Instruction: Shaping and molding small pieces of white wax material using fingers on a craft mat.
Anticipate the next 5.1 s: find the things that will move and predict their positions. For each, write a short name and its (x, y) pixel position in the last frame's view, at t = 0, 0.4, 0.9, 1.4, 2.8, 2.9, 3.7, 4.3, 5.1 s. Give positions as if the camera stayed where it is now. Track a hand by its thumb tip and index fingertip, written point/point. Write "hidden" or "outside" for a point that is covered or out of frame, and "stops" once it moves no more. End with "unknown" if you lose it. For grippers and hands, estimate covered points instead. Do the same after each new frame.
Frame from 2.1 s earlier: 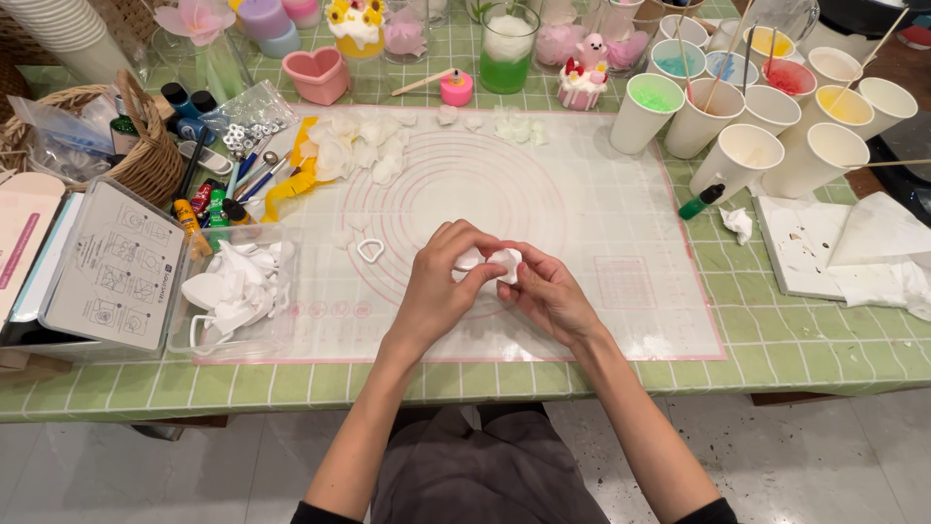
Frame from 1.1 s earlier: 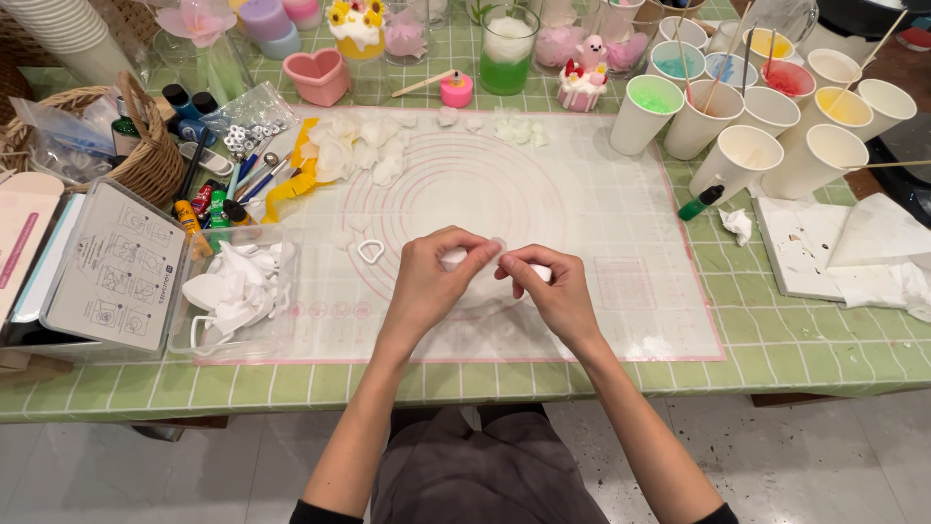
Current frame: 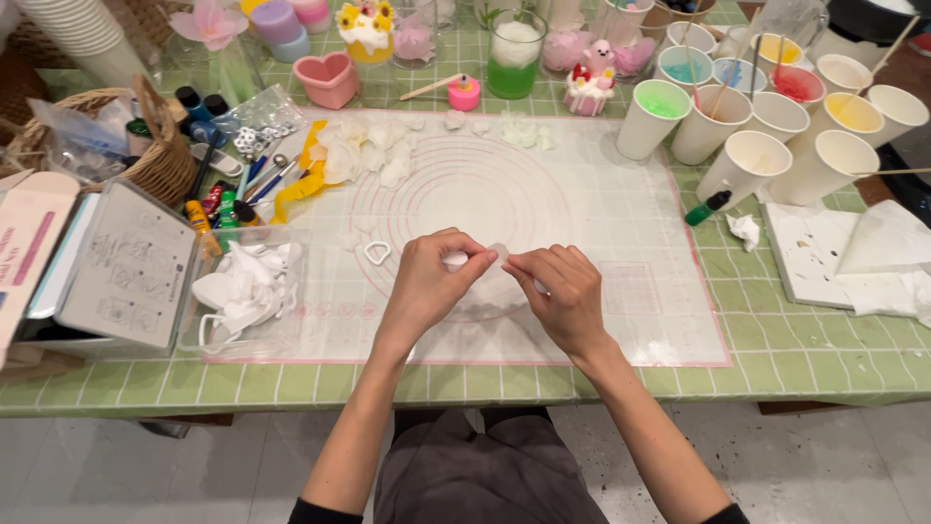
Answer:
white petal-shaped cutter: (377, 253) (377, 253) (377, 253) (371, 254) (419, 226) (420, 227) (419, 227) (420, 223) (433, 226)
white silicone petal mold half: (542, 285) (542, 289) (537, 291) (539, 285) (454, 231) (454, 231) hidden hidden hidden
thin translucent wax petal: (499, 253) (355, 216) hidden hidden hidden hidden hidden hidden hidden
left hand: (491, 255)/(485, 256) (352, 213)/(337, 208) (353, 226)/(342, 218) (370, 272)/(358, 253) (412, 242)/(409, 221) (413, 242)/(409, 223) (418, 239)/(408, 222) (418, 237)/(410, 223) (428, 235)/(426, 222)
right hand: (508, 265)/(516, 264) (509, 277)/(510, 269) (507, 280)/(504, 273) (509, 278)/(507, 270) (436, 234)/(432, 221) (437, 234)/(433, 221) (430, 239)/(435, 224) (428, 237)/(440, 227) (442, 253)/(448, 223)

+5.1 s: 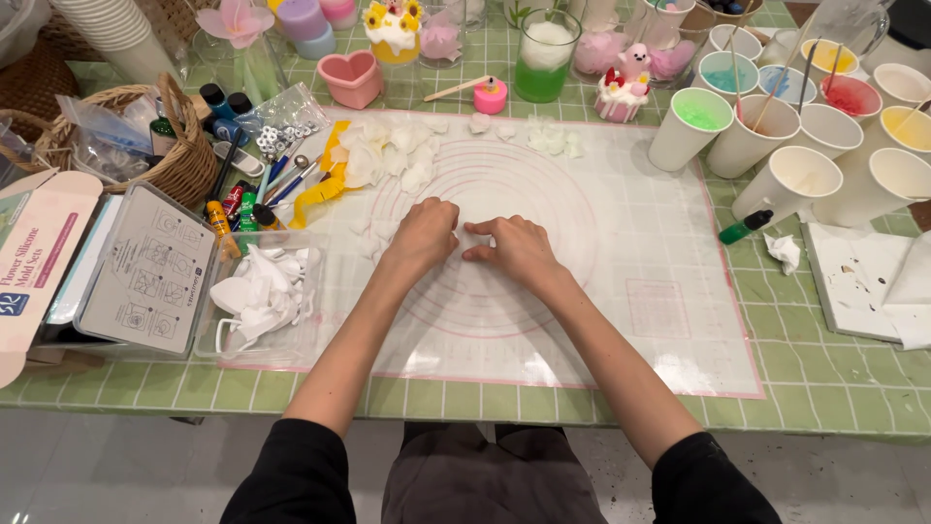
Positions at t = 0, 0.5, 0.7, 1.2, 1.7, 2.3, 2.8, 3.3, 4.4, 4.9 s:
white petal-shaped cutter: (455, 234) (442, 232) (437, 231) (428, 222) (450, 255) (475, 269) (482, 268) (475, 267) hidden (394, 303)
white silicone petal mold half: hidden hidden hidden (394, 227) hidden hidden (441, 280) (444, 282) (396, 289) (370, 314)
white silicone petal mold half: hidden hidden hidden (468, 237) (502, 275) (519, 287) (525, 286) (522, 282) (535, 291) (543, 288)
thin translucent wax petal: hidden hidden hidden hidden (450, 252) (476, 267) (481, 268) (477, 269) (485, 281) (499, 283)
left hand: (449, 242)/(448, 228) (448, 246)/(447, 226) (441, 238)/(433, 221) (423, 219)/(424, 213) (437, 249)/(446, 242) (466, 265)/(481, 264) (475, 266)/(482, 263) (474, 272)/(469, 260) (414, 284)/(402, 272) (491, 288)/(485, 283)
right hand: (463, 261)/(470, 230) (464, 261)/(471, 229) (465, 262)/(473, 230) (435, 242)/(436, 217) (462, 272)/(459, 231) (484, 281)/(481, 247) (490, 276)/(486, 250) (490, 276)/(481, 253) (499, 288)/(491, 283) (519, 276)/(502, 267)

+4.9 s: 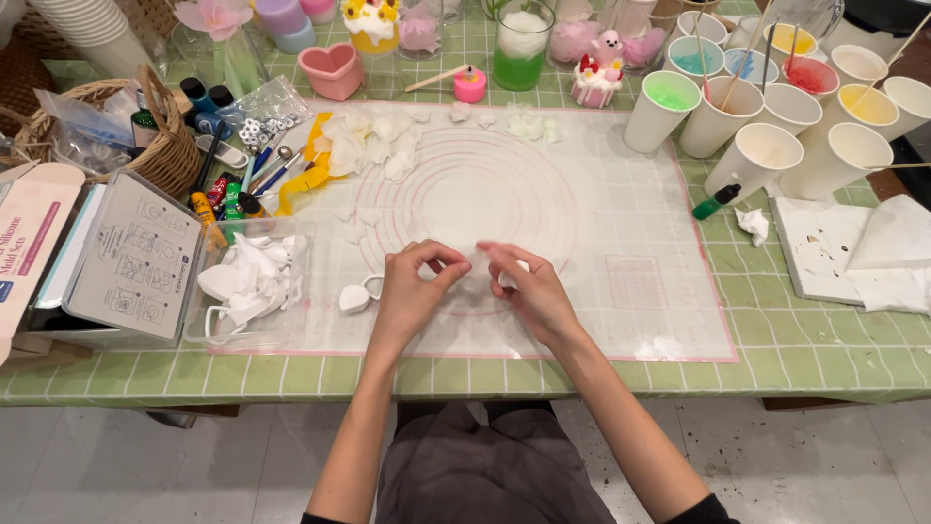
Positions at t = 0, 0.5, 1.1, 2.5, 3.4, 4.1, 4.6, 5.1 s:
white silicone petal mold half: (354, 298) (354, 298) (354, 298) (354, 298) (493, 256) (503, 265) (502, 264) (492, 268)
white silicone petal mold half: (518, 268) (499, 258) (498, 259) (481, 267) (503, 255) (505, 256) (502, 273) (493, 275)
thin translucent wax petal: (476, 263) (491, 253) (496, 257) (481, 266) hidden hidden hidden hidden
left hand: (468, 269)/(462, 265) (482, 255)/(483, 254) (492, 255)/(489, 253) (384, 294)/(367, 254) (502, 268)/(485, 247) (501, 276)/(487, 239) (489, 280)/(496, 252) (482, 277)/(487, 263)
right hand: (494, 257)/(478, 250) (515, 249)/(494, 236) (515, 247)/(491, 239) (500, 257)/(476, 246) (522, 251)/(498, 237) (518, 264)/(499, 241) (507, 275)/(502, 252) (497, 273)/(492, 261)

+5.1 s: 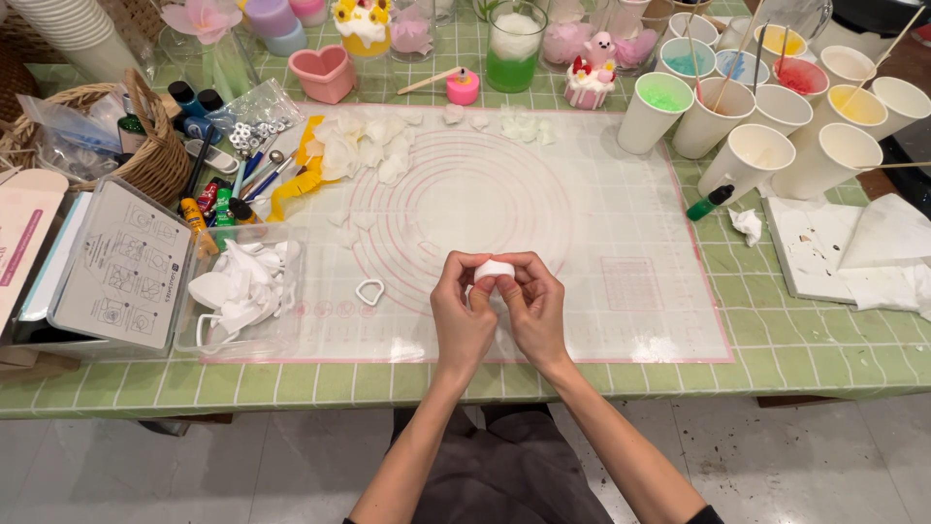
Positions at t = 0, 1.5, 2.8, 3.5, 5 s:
white silicone petal mold half: (495, 269) (479, 261) (343, 271) stops
white silicone petal mold half: (495, 277) (492, 257) (501, 264) (510, 262) (534, 287)
thin translucent wax petal: hidden hidden (499, 264) (475, 231) (498, 249)
left hand: (484, 278)/(489, 265) (478, 256)/(476, 239) (495, 287)/(494, 274) (464, 242)/(464, 240) (494, 245)/(491, 250)
right hand: (499, 274)/(494, 262) (503, 267)/(491, 242) (512, 264)/(492, 245) (530, 253)/(505, 239) (506, 266)/(508, 260)

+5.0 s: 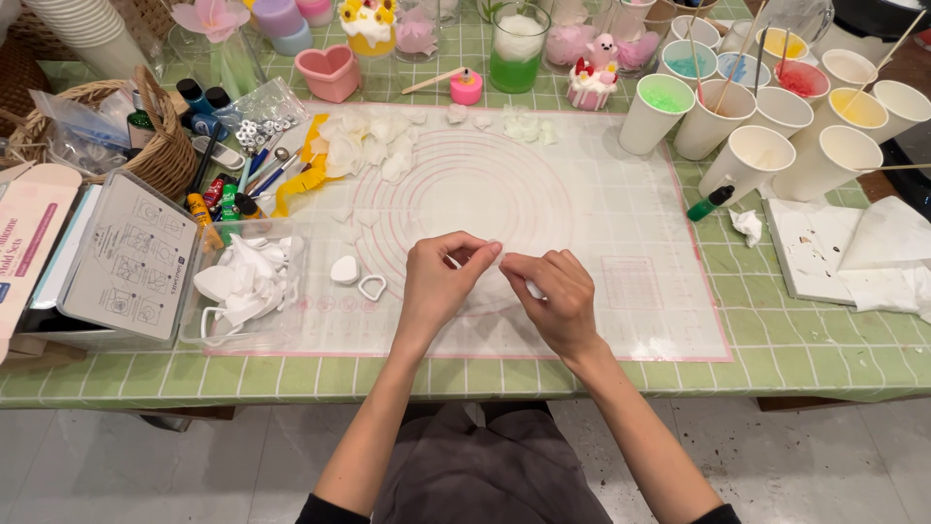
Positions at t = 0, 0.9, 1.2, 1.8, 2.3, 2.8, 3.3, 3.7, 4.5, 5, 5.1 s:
white petal-shaped cutter: (371, 287) (371, 287) (371, 287) (372, 284) (424, 205) (465, 248) (461, 260) (462, 253) (461, 245) (476, 254) (476, 254)
white silicone petal mold half: (535, 290) (537, 285) (545, 285) (563, 273) (549, 269) (537, 271) (505, 269) (494, 264) (498, 256) hidden hidden
thin translucent wax petal: (500, 252) (431, 208) (390, 195) hidden hidden hidden hidden hidden hidden hidden hidden
left hand: (496, 248)/(493, 253) (427, 209)/(422, 207) (387, 197)/(376, 193) (375, 311)/(373, 285) (438, 220)/(432, 204) (470, 262)/(467, 245) (462, 256)/(462, 243) (460, 265)/(456, 249) (458, 266)/(458, 247) (464, 270)/(459, 253) (467, 272)/(461, 252)
right hand: (508, 269)/(509, 263) (506, 278)/(511, 256) (517, 274)/(516, 262) (541, 261)/(537, 248) (524, 259)/(519, 252) (511, 268)/(506, 262) (482, 269)/(480, 257) (466, 269)/(471, 256) (473, 269)/(471, 243) (473, 284)/(476, 254) (475, 285)/(476, 255)

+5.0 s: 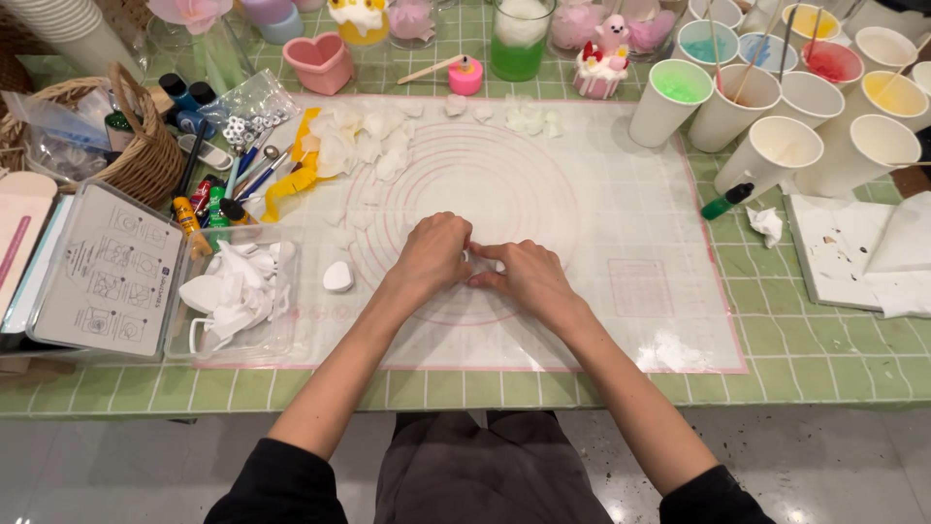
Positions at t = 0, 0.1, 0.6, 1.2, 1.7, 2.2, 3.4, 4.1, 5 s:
white petal-shaped cutter: (471, 259) (470, 258) (446, 237) (482, 242) (486, 241) (475, 247) hidden (393, 302) (393, 302)
white silicone petal mold half: hidden hidden hidden (527, 265) (529, 266) (525, 264) (506, 277) (501, 275) (483, 272)
thin translucent wax petal: hidden hidden (446, 238) (484, 244) (487, 243) (478, 249) (475, 268) (498, 273) (482, 270)
left hand: (461, 269)/(456, 253) (464, 272)/(458, 252) (452, 253)/(446, 229) (476, 255)/(482, 245) (480, 254)/(487, 248) (475, 260)/(458, 223) (463, 271)/(459, 271) (494, 277)/(483, 276) (472, 274)/(470, 263)
right hand: (470, 287)/(473, 254) (473, 288)/(474, 255) (474, 290)/(479, 250) (491, 256)/(484, 231) (493, 259)/(489, 233) (491, 257)/(481, 240) (526, 236)/(476, 247) (525, 247)/(481, 243) (486, 280)/(474, 253)

